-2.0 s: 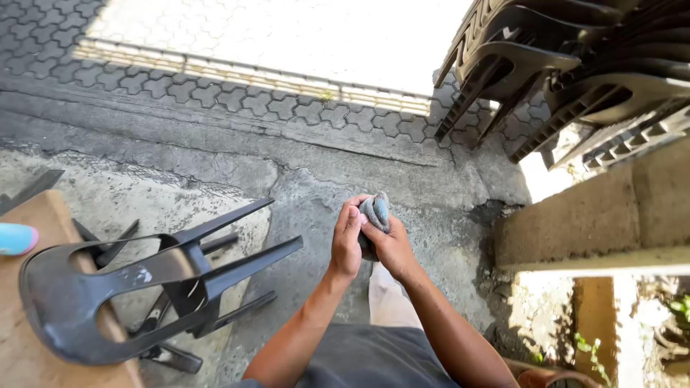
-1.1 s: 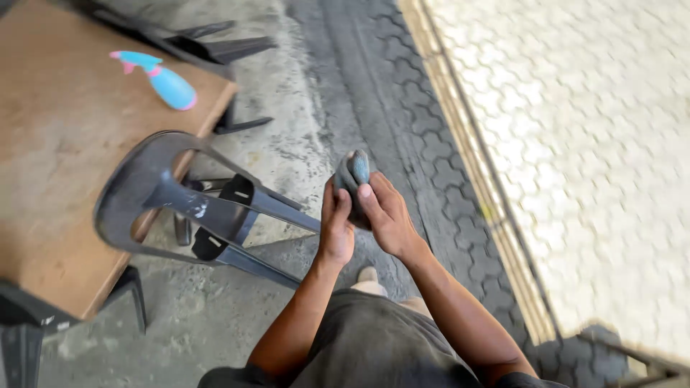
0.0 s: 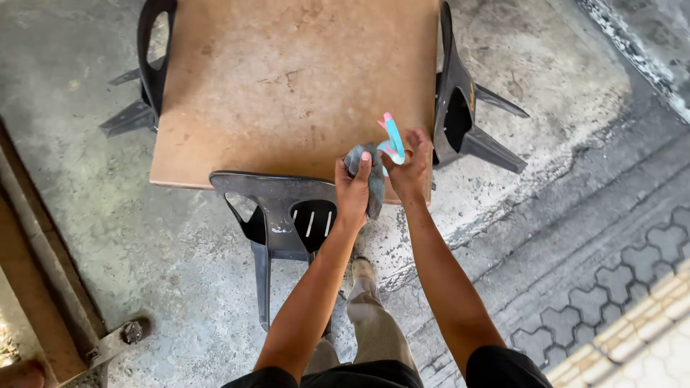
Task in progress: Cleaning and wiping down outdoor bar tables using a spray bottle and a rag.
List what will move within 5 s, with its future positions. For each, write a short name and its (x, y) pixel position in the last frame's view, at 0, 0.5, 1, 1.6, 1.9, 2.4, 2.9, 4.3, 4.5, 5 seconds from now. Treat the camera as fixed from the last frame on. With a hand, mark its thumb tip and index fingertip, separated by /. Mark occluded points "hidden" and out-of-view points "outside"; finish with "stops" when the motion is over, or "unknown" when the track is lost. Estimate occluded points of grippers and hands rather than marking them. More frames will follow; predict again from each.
gray-blue rag: (369, 175) (340, 206) outside outside outside outside outside outside outside outside
blue spray bottle with pink nozzle: (392, 145) (367, 210) outside outside outside outside outside outside outside outside
left hand: (365, 156)/(363, 156) (334, 188)/(338, 185) outside outside outside outside outside outside outside outside
right hand: (380, 152)/(416, 129) (355, 197)/(357, 191) outside outside outside outside outside outside outside outside

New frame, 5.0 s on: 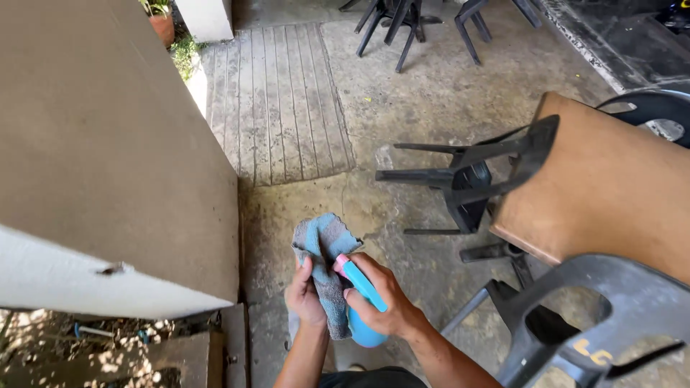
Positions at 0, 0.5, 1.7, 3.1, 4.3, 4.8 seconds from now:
gray-blue rag: (326, 264) (319, 115) outside outside outside outside
blue spray bottle with pink nozzle: (364, 300) (332, 125) outside outside outside outside
left hand: (304, 261)/(311, 239) (303, 110)/(315, 102) outside outside outside outside
right hand: (351, 292)/(341, 263) (328, 120)/(324, 102) outside outside outside outside

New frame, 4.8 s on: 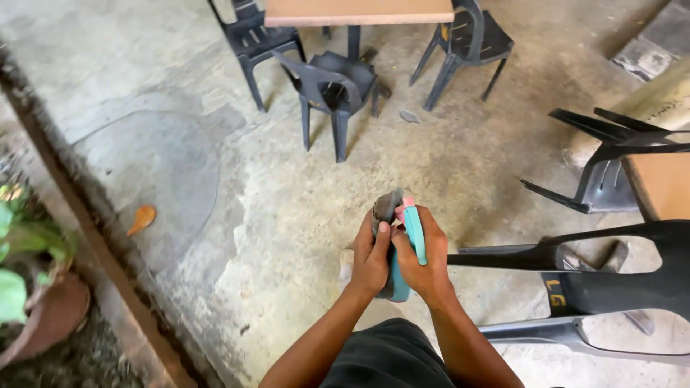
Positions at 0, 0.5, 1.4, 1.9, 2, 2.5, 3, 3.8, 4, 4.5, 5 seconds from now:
gray-blue rag: (386, 216) (343, 97) (352, 86) (335, 70) (357, 78) (223, 68) (164, 48) outside outside outside outside
blue spray bottle with pink nozzle: (408, 250) (350, 116) (325, 101) (320, 85) (336, 94) (216, 71) (168, 44) outside outside outside outside
left hand: (385, 223)/(394, 209) (336, 95)/(353, 94) (334, 82)/(344, 87) (329, 72)/(338, 72) (343, 78)/(352, 82) (216, 71)/(226, 69) (161, 46)/(170, 45) outside outside outside outside
right hand: (400, 229)/(400, 212) (344, 97)/(348, 85) (328, 83)/(333, 81) (323, 71)/(328, 60) (337, 80)/(343, 72) (207, 64)/(206, 46) (157, 39)/(152, 28) outside outside outside outside

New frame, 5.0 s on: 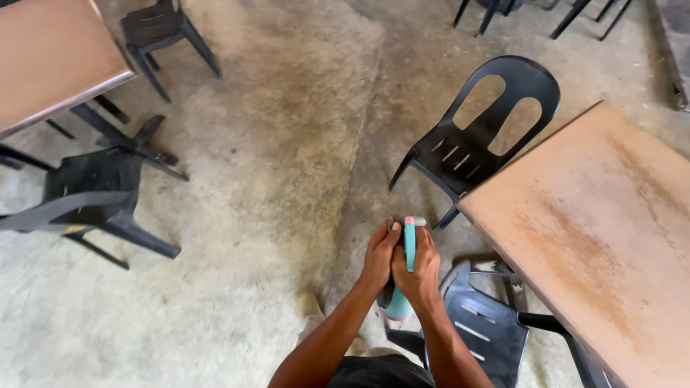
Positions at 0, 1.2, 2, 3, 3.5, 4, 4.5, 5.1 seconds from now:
gray-blue rag: (395, 232) (155, 68) (93, 64) (166, 42) (209, 22) (198, 16) outside outside
blue spray bottle with pink nozzle: (404, 267) (170, 63) (111, 69) (173, 48) (217, 33) (210, 20) outside outside
left hand: (397, 224)/(406, 227) (153, 67)/(162, 66) (90, 65)/(100, 60) (163, 41)/(173, 40) (206, 22)/(217, 20) (195, 15)/(204, 11) outside outside
right hand: (403, 241)/(406, 229) (155, 58)/(145, 51) (93, 63)/(91, 60) (165, 40)/(161, 28) (211, 24)/(210, 15) (201, 13)/(199, 9) outside outside

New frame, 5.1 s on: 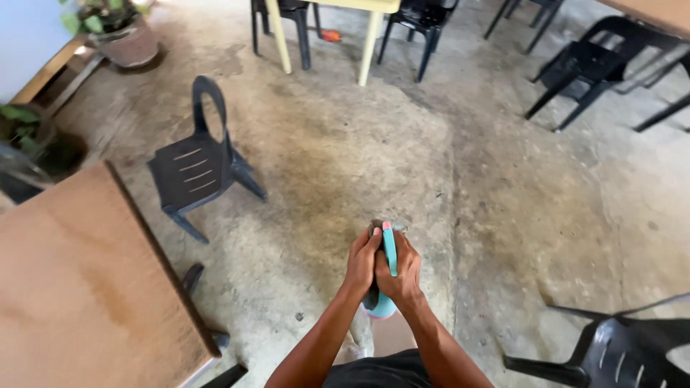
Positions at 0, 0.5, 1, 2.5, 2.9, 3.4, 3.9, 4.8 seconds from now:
gray-blue rag: (376, 232) (433, 204) (469, 154) (679, 72) outside outside outside outside
blue spray bottle with pink nozzle: (386, 267) (443, 233) (495, 176) outside outside outside outside outside
left hand: (377, 231)/(386, 236) (433, 202)/(438, 212) (465, 156)/(473, 161) (677, 67)/(682, 76) outside outside outside outside
right hand: (382, 246)/(384, 229) (442, 215)/(446, 198) (489, 163)/(488, 149) outside outside outside outside outside

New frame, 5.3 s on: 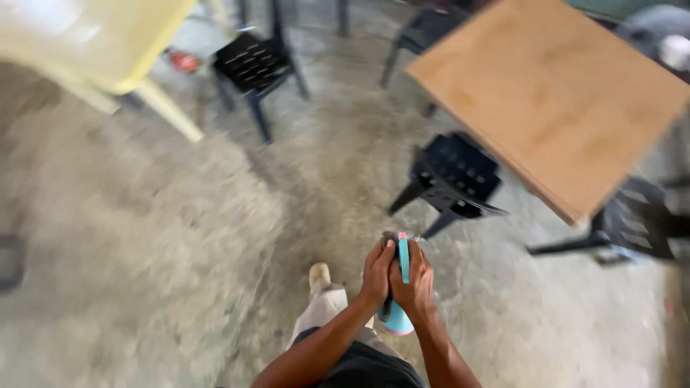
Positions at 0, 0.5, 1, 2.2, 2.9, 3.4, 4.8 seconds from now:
gray-blue rag: (391, 241) (156, 305) (87, 265) (85, 68) outside outside outside
blue spray bottle with pink nozzle: (401, 282) (181, 344) (101, 303) (75, 82) outside outside outside
left hand: (389, 242)/(400, 245) (154, 310)/(172, 298) (79, 267)/(106, 256) (82, 59)/(94, 66) outside outside outside
right hand: (397, 255)/(401, 248) (160, 323)/(157, 309) (80, 278)/(86, 264) (72, 58)/(79, 54) outside outside outside

